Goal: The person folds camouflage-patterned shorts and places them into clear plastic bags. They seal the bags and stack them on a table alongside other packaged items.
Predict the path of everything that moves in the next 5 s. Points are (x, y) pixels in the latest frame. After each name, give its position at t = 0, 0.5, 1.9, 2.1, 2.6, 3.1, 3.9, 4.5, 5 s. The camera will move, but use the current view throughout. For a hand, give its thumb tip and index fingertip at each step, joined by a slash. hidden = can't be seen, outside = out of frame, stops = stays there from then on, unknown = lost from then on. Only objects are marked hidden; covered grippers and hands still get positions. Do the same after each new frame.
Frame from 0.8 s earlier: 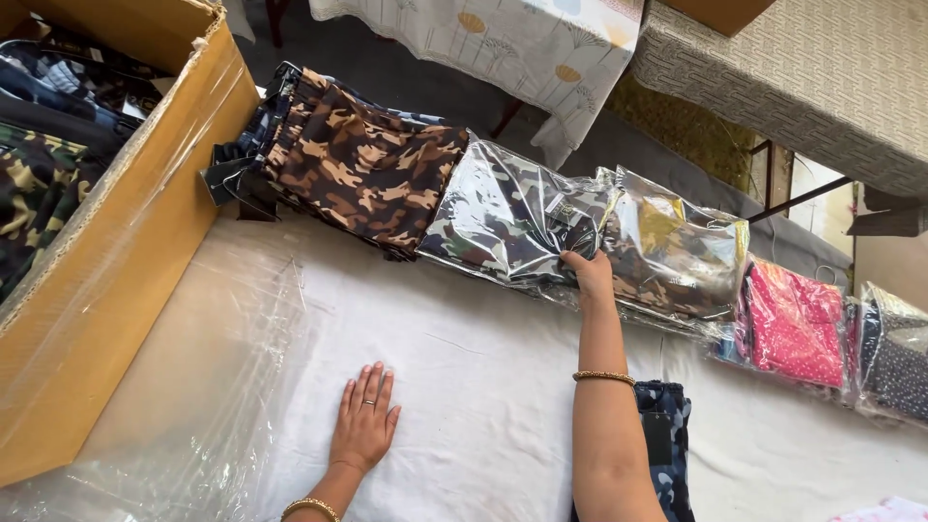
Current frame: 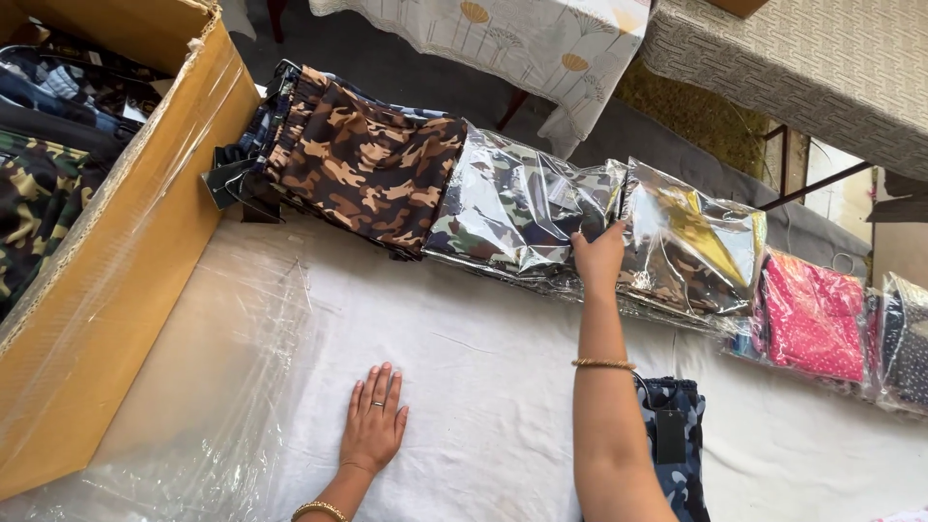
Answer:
clear plastic bag: hidden hidden hidden hidden (246, 362) (276, 356) (504, 398) (446, 391) (439, 371)
left hand: (406, 408)/(398, 372) (406, 408)/(397, 372) (393, 400)/(388, 372) (258, 367)/(224, 343) (191, 371)/(188, 354) (279, 434)/(283, 403) (251, 398)/(240, 360) (375, 454)/(392, 418) (393, 452)/(410, 406)
right hand: (571, 235)/(605, 223) (573, 201)/(604, 182) (413, 521)/(409, 481) outside/(407, 485) outside/(405, 490) (426, 473)/(433, 431) (565, 483)/(563, 482) outside/(432, 458) (462, 494)/(461, 460)

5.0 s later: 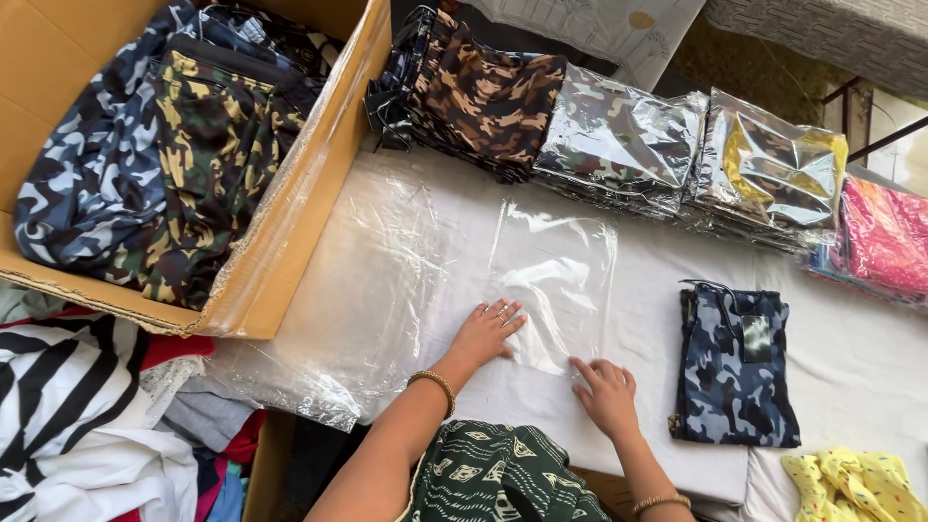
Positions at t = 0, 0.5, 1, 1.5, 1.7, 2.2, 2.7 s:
clear plastic bag: (550, 287) (568, 281) (572, 283) (569, 289) (563, 290) (557, 298) (564, 303)
folded blue camouflage shorts: (735, 365) (735, 365) (735, 365) (735, 365) (735, 365) (741, 372) (821, 367)
left hand: (512, 355)/(524, 318) (540, 333)/(536, 328) (553, 323)/(554, 325) (549, 362)/(562, 345) (542, 386)/(553, 358) (552, 379)/(556, 359) (568, 360)/(567, 342)
right hand: (576, 388)/(573, 360) (585, 354)/(585, 350) (596, 354)/(603, 342) (559, 410)/(546, 386) (714, 382)/(719, 381) (761, 415)/(777, 414) (798, 366)/(814, 345)

